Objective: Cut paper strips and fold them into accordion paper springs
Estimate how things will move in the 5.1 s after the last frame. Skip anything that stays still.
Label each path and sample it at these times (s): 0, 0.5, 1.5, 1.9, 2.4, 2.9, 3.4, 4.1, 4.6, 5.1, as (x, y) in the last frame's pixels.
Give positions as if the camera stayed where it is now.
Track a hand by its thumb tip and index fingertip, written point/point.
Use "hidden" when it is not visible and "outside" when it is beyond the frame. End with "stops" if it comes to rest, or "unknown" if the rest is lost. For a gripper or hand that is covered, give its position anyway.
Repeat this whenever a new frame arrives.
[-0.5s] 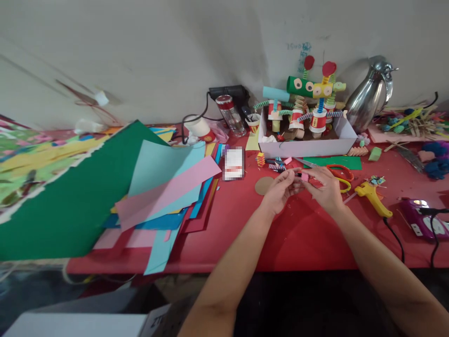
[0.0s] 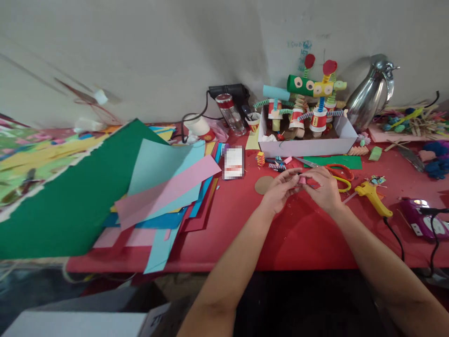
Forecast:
pink and red paper spring: (302, 180) (294, 174) (286, 176) (284, 177) (280, 174) (279, 177) (282, 176) (284, 176) stops
left hand: (302, 177)/(300, 171) (294, 174)/(292, 171) (273, 179)/(277, 169) (284, 182)/(289, 176) (280, 181)/(277, 159) (277, 181)/(284, 172) (276, 183)/(278, 174) stops
right hand: (303, 180)/(297, 178) (301, 183)/(299, 162) (316, 184)/(312, 184) (306, 194)/(303, 190) (292, 177)/(286, 171) (292, 171)/(286, 168) (291, 175)/(287, 171) (294, 178)/(292, 175) stops

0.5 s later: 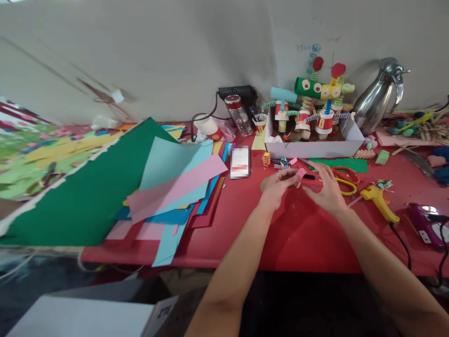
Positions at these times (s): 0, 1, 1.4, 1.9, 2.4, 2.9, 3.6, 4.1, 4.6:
pink and red paper spring: (300, 176) (290, 178) (289, 178) (285, 175) (284, 178) (287, 178) (289, 177) stops
blue and red paper spring: (281, 167) (281, 167) (281, 167) (282, 167) (287, 171) (288, 172) stops
left hand: (300, 176)/(297, 172) (278, 180)/(282, 170) (288, 183)/(294, 178) (285, 182)/(282, 160) (282, 182)/(289, 173) (281, 184)/(283, 175) stops
right hand: (306, 185)/(305, 164) (321, 186)/(316, 187) (311, 196)/(307, 192) (297, 178)/(291, 172) (297, 173)/(291, 170) (296, 176)/(292, 173) (299, 179)/(296, 176) stops

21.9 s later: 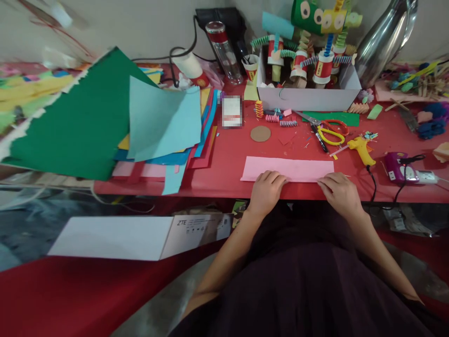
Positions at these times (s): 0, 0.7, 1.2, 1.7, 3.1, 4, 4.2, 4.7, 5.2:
left hand: (284, 181)/(286, 180) (259, 174)/(258, 177) (255, 173)/(254, 176) (251, 174)/(253, 174) (262, 186)/(260, 171) (298, 191)/(301, 178) (290, 190)/(293, 177) (296, 190)/(301, 178) (297, 187)/(301, 182)
right hand: (320, 182)/(316, 183) (323, 175)/(324, 179) (329, 177)/(328, 180) (332, 178)/(326, 180) (309, 194)/(305, 179) (306, 194)/(302, 181) (312, 195)/(309, 182) (303, 194)/(302, 179) (309, 188)/(303, 183)

